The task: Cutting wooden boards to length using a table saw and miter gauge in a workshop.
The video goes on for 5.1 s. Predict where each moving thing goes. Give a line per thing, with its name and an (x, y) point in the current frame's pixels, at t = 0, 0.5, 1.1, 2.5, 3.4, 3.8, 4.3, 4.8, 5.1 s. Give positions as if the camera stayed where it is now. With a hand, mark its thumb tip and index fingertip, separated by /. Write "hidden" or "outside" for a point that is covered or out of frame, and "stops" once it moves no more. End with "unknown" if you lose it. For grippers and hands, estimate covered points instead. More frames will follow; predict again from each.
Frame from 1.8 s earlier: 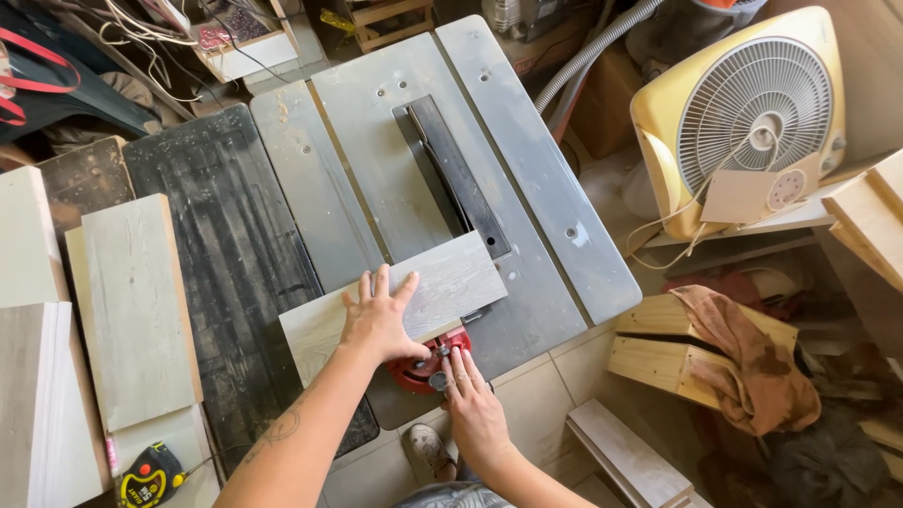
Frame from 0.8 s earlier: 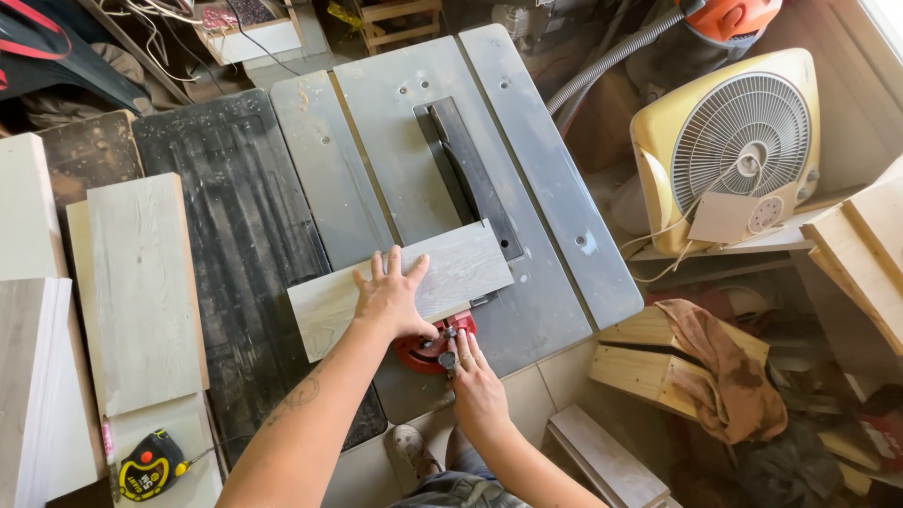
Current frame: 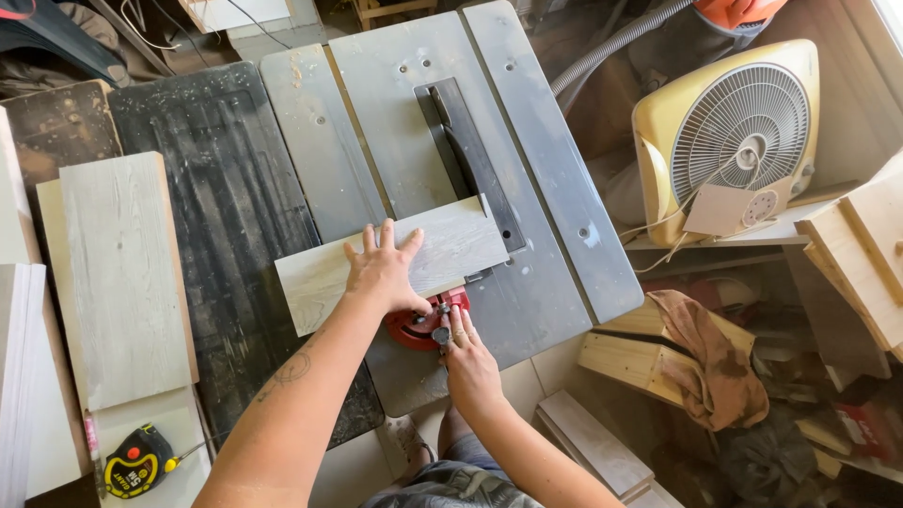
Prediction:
grey wood-grain board: (394, 264) (387, 252) (380, 242) (372, 225) (392, 301) (391, 302) (173, 286) (151, 273) (123, 287)
grey wood-grain board: (126, 278) (126, 278) (126, 278) (126, 278) (126, 278) (126, 278) (126, 278) (126, 278) (173, 267)
red miter gauge: (427, 320) (424, 309) (420, 298) (416, 279) (443, 351) (444, 353) (414, 357) (413, 367) (413, 367)
left hand: (433, 315)/(417, 234) (428, 304)/(413, 225) (423, 289)/(407, 212) (417, 274)/(401, 197) (398, 314)/(366, 259) (392, 290)/(369, 279) (123, 296)/(124, 317) (123, 292)/(93, 295) (119, 307)/(83, 302)
right hand: (445, 361)/(443, 323) (436, 352)/(441, 314) (431, 343)/(438, 302) (432, 325)/(437, 299) (461, 394)/(461, 357) (466, 403)/(459, 354) (401, 378)/(424, 381) (156, 323)/(185, 304) (129, 332)/(167, 307)

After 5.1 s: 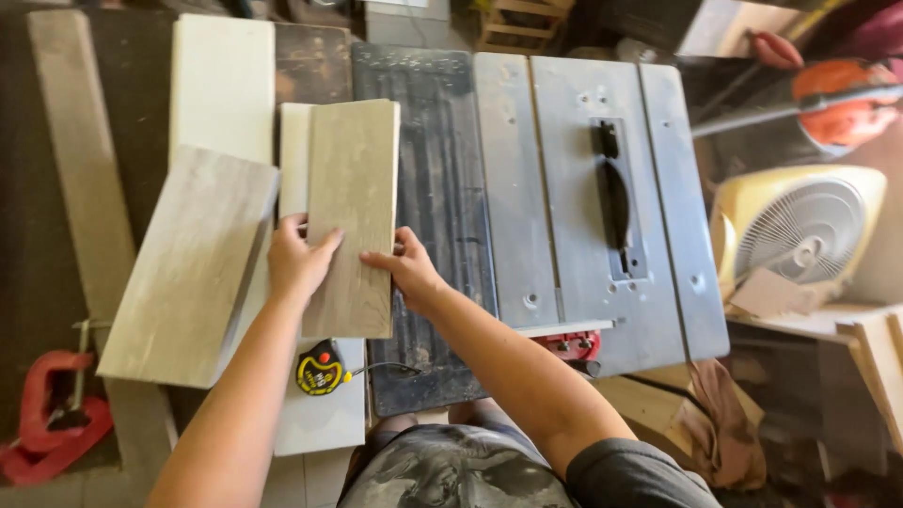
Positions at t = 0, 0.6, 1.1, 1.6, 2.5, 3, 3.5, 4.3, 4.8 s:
grey wood-grain board: (351, 216) (562, 239) (574, 272) (573, 278) (439, 211) (349, 222) (342, 212) (495, 286) (604, 348)
grey wood-grain board: (394, 212) (614, 194) (609, 250) (607, 255) (455, 173) (384, 135) (363, 170) (335, 217) (335, 217)
left hand: (340, 232)/(302, 219) (533, 271)/(517, 225) (551, 296)/(533, 251) (555, 298)/(532, 244) (432, 211)/(403, 199) (343, 209)/(316, 210) (356, 214)/(303, 194) (498, 341)/(488, 267) (631, 380)/(605, 326)
right hand: (360, 256)/(380, 244) (531, 274)/(544, 250) (562, 292)/(569, 270) (575, 298)/(580, 274) (478, 252)/(479, 219) (388, 291)/(387, 246) (373, 288)/(379, 244) (603, 397)/(613, 411) (624, 403)/(637, 418)

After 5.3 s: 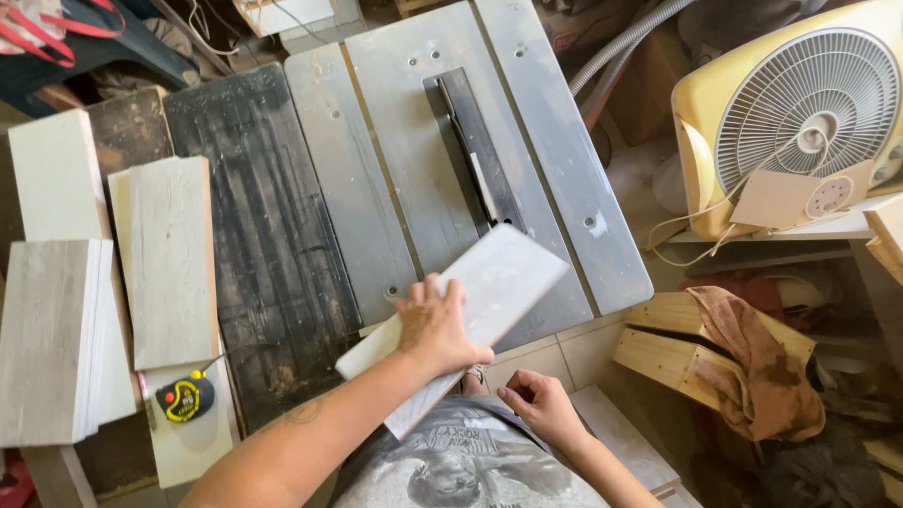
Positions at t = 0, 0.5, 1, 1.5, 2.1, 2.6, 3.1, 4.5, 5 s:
grey wood-grain board: (454, 325) (405, 343) (459, 336) (489, 334) (352, 289) (369, 282) (390, 276) (402, 271) (402, 269)
left hand: (487, 366)/(460, 305) (441, 377)/(413, 320) (482, 384)/(463, 310) (490, 392)/(481, 317) (369, 340)/(360, 284) (385, 292)/(375, 251) (396, 281)/(391, 245) (410, 284)/(403, 238) (437, 328)/(421, 251)
right hand: (499, 392)/(514, 405) (515, 387)/(527, 399) (519, 396)/(531, 406) (515, 398)/(529, 409) (486, 385)/(496, 391) (440, 372)/(451, 333) (440, 354)/(445, 326) stops

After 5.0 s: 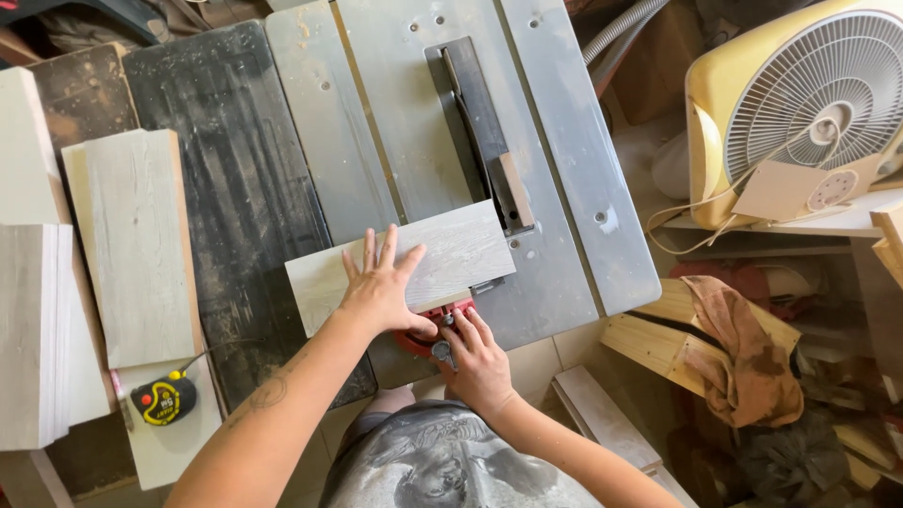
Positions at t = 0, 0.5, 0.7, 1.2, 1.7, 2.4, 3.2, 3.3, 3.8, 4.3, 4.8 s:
grey wood-grain board: (401, 268) (398, 272) (394, 273) (393, 260) (391, 254) (387, 239) (382, 221) (381, 218) (379, 208) (377, 199) (374, 188)
red miter gauge: (436, 326) (430, 333) (426, 334) (425, 322) (423, 314) (420, 304) (415, 284) (414, 281) (410, 272) (408, 262) (406, 250)
left hand: (439, 333)/(420, 248) (426, 323)/(422, 258) (428, 321)/(423, 259) (424, 312)/(420, 249) (423, 303)/(420, 242) (420, 291)/(415, 231) (415, 269)/(410, 213) (414, 268)/(409, 211) (413, 257)/(407, 203) (409, 249)/(403, 194) (405, 239)/(400, 184)
right hand: (432, 356)/(442, 328) (436, 358)/(452, 316) (432, 358)/(450, 311) (427, 352)/(447, 302) (425, 345)/(445, 294) (419, 333)/(440, 283) (414, 316)/(435, 264) (413, 314)/(434, 262) (411, 305)/(431, 252) (407, 296)/(428, 243) (404, 287)/(424, 233)

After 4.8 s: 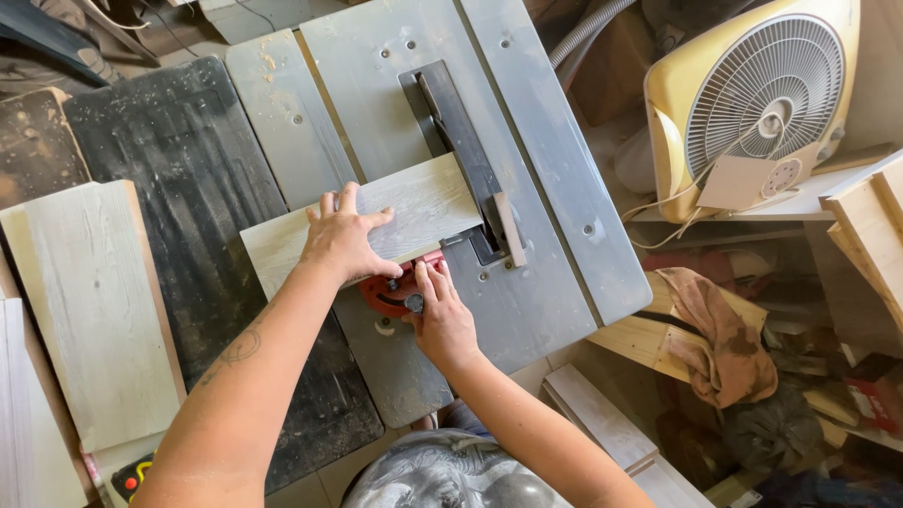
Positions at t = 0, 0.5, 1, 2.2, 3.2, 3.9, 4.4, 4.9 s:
grey wood-grain board: (363, 224) (359, 218) (392, 314) (103, 363) (93, 326) (292, 296) (343, 286) (337, 282)
grey wood-grain board: (99, 313) (99, 313) (99, 313) (99, 313) (82, 218) (328, 235) (339, 235) (336, 231)
red miter gauge: (402, 285) (399, 279) (437, 373) (427, 384) stops
thin wood offcut strip: (509, 230) (509, 230) (509, 230) (514, 236) (566, 270) stops
left hand: (400, 274)/(388, 217) (396, 268)/(386, 211) (437, 363)/(422, 292) (58, 416)/(51, 430) (95, 370)/(68, 364) (242, 347)/(191, 316) (321, 331)/(263, 271) (332, 323)/(281, 282)
right hand: (402, 322)/(418, 265) (399, 314)/(417, 258) (443, 394)/(454, 347) (534, 267)/(548, 265) (109, 373)/(156, 336) (298, 317)/(303, 282) (352, 311)/(353, 278) (346, 310)/(355, 263)

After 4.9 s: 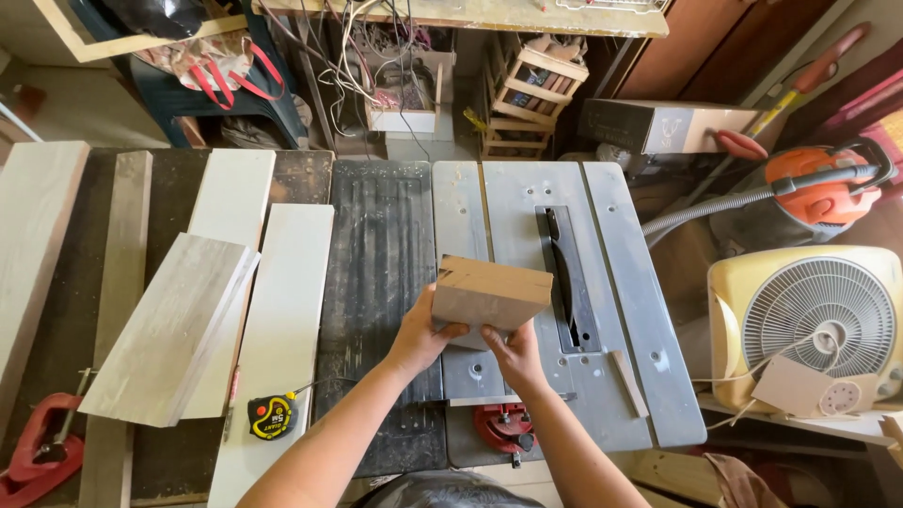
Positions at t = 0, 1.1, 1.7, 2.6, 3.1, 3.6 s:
grey wood-grain board: (497, 272) (499, 273) (499, 272) (498, 268) (499, 270) (516, 251)
left hand: (475, 329)/(452, 290) (458, 298)/(440, 253) (461, 297)/(451, 260) (453, 311)/(436, 272) (452, 313)/(436, 276) (442, 320)/(435, 282)
right hand: (485, 325)/(503, 296) (532, 317)/(553, 292) (537, 308)/(549, 278) (520, 330)/(525, 310) (518, 332)/(524, 313) (514, 338)/(527, 320)

